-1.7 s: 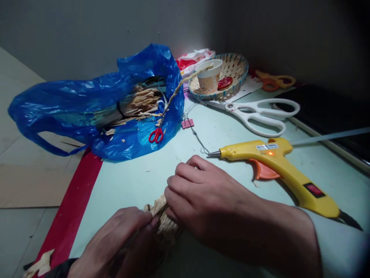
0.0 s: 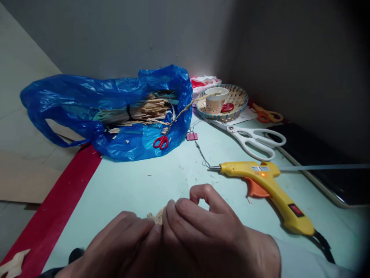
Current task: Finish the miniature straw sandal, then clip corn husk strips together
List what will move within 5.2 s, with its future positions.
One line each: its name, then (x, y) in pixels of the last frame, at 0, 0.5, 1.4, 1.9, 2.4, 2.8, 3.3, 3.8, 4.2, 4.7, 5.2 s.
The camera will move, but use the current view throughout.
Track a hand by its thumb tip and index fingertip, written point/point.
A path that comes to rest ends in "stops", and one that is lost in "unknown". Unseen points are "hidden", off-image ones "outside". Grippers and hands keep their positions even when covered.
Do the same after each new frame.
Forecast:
miniature woven straw sandal: (156, 220) (156, 226) (153, 226) (153, 238) (155, 210) (160, 201) (161, 197) (169, 197) (173, 205) (168, 203) (161, 205)
right hand: (171, 219)/(169, 237) (173, 217)/(170, 228) (164, 229)/(170, 248) (162, 231)/(151, 234) (172, 207)/(166, 203) (173, 223)/(156, 218) (185, 210)/(165, 201) (188, 183)/(197, 200) (191, 170)/(209, 196) (210, 153)/(224, 179) (194, 172)/(186, 180)

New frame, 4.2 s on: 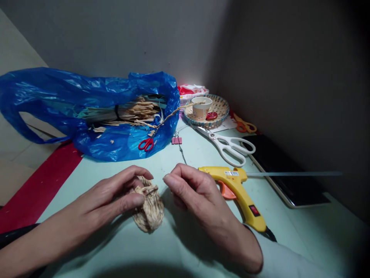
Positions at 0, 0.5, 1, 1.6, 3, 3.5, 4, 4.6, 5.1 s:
miniature woven straw sandal: (148, 205) (144, 203) (138, 205) (136, 205) (141, 203) (145, 206) (146, 189) (125, 230) (132, 238)
left hand: (145, 189)/(153, 179) (140, 201)/(146, 192) (134, 188)/(145, 187) (133, 194)/(147, 192) unknown
right hand: (164, 173)/(179, 196) (183, 157)/(194, 181) (169, 174)/(161, 181) (151, 192)/(168, 212) (167, 191)/(150, 182) (168, 206)/(166, 197) (153, 199)/(160, 198) (143, 225)/(144, 224) (162, 216)/(153, 211)

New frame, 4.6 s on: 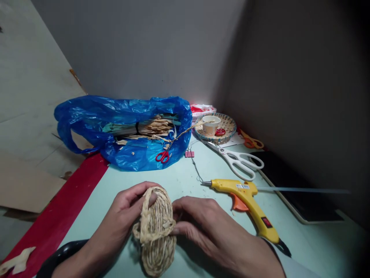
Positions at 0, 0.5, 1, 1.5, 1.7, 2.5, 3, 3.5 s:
miniature woven straw sandal: (156, 229) (160, 238) (154, 257) (160, 268) (161, 245) (170, 219) (169, 220) (176, 207)
left hand: (160, 191)/(164, 194) (169, 200)/(172, 207) (172, 223)/(183, 222) (174, 212)/(182, 206) (164, 206)/(167, 211) (166, 203)/(166, 206) (169, 202)/(166, 198) (174, 207)/(173, 209)
right hand: (171, 226)/(169, 226) (184, 221)/(177, 215) (169, 229)/(169, 245) (175, 248)/(173, 256) (182, 228)/(175, 227) (193, 185)/(192, 199) (174, 203)/(174, 214) (178, 202)/(179, 204)

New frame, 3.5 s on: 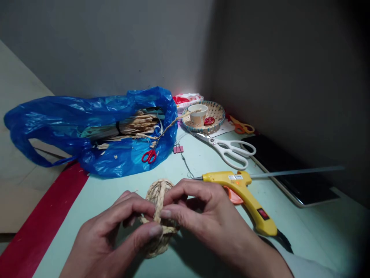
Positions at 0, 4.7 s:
miniature woven straw sandal: (158, 218) (129, 222)
left hand: (158, 218)/(156, 221) (119, 229)/(118, 227)

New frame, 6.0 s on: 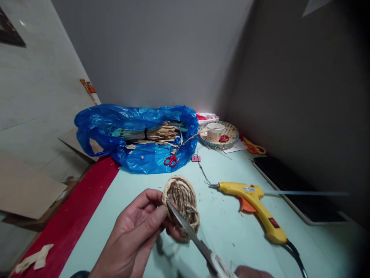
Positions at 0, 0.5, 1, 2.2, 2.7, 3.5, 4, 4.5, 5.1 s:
miniature woven straw sandal: (181, 207) (180, 213) (163, 232) (173, 234) (174, 240) (167, 248) (162, 200) (162, 196) (166, 187)
left hand: (171, 204)/(171, 204) (170, 203)/(168, 202) (173, 208)/(171, 202) (178, 218)/(178, 216) (165, 211)/(179, 217) (167, 219)/(172, 229) (151, 192)/(160, 191) (155, 195)/(163, 193) (161, 202)/(155, 196)

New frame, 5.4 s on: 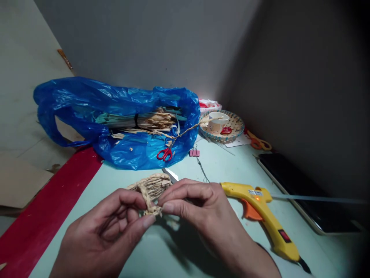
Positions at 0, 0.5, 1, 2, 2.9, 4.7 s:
miniature woven straw sandal: (151, 193) (153, 194) (157, 202) (160, 211) (155, 212) (142, 190)
large white scissors: (172, 176) (172, 176) (172, 176) (172, 176) (172, 176) (193, 201)
left hand: (154, 214)/(140, 209) (156, 210)/(142, 204) (159, 209)/(139, 202) (160, 218)/(155, 204) (161, 216)/(152, 209) (137, 209)/(128, 195)
right hand: (157, 205)/(158, 212) (188, 165)/(184, 177) (183, 186)/(201, 205) (167, 212)/(169, 225) (163, 221)/(158, 220) (205, 222)/(201, 215)

